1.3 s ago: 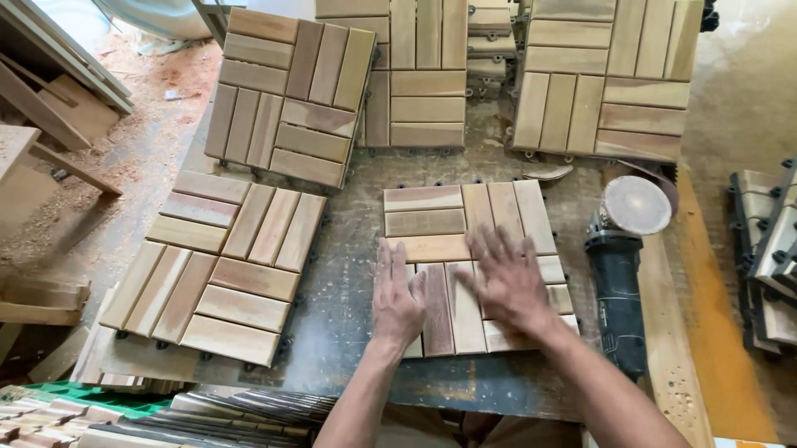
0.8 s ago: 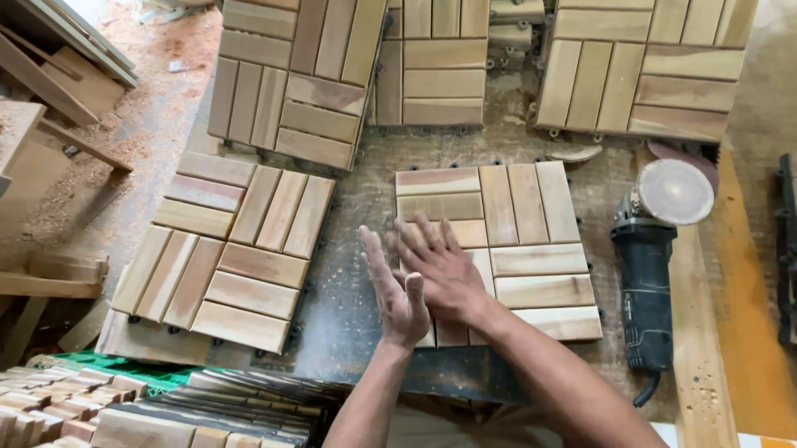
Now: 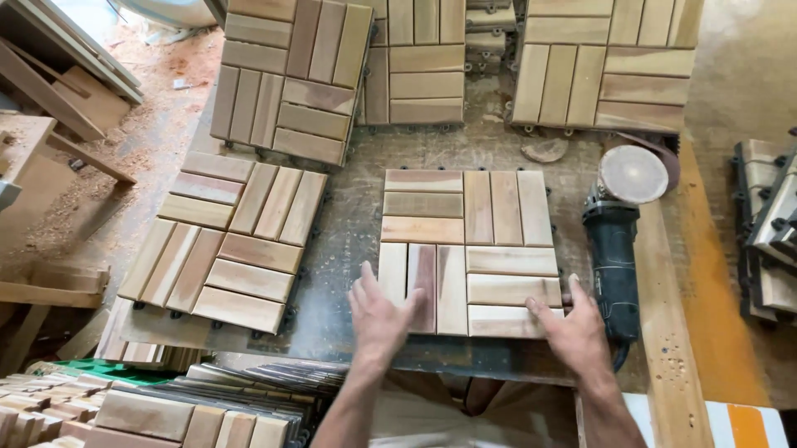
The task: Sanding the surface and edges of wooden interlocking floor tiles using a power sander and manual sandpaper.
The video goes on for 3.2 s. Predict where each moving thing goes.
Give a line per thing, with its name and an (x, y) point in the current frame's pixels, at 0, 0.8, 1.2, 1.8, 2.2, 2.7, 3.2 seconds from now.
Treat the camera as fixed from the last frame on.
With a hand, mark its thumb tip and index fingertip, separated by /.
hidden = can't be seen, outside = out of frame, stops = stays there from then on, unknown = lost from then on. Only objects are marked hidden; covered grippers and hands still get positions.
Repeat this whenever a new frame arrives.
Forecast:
wooden interlocking floor tile: (467, 249) (478, 215) (478, 214) (479, 216) (483, 217) (545, 130) outside
left hand: (429, 293)/(362, 264) (406, 280)/(379, 248) (403, 279)/(382, 249) (373, 256)/(383, 247) (363, 236)/(379, 249) (409, 180)/(423, 164) outside
right hand: (531, 300)/(575, 276) (556, 279)/(571, 250) (575, 270)/(574, 247) (615, 264)/(589, 245) (637, 244)/(607, 239) (731, 203)/(682, 177) outside

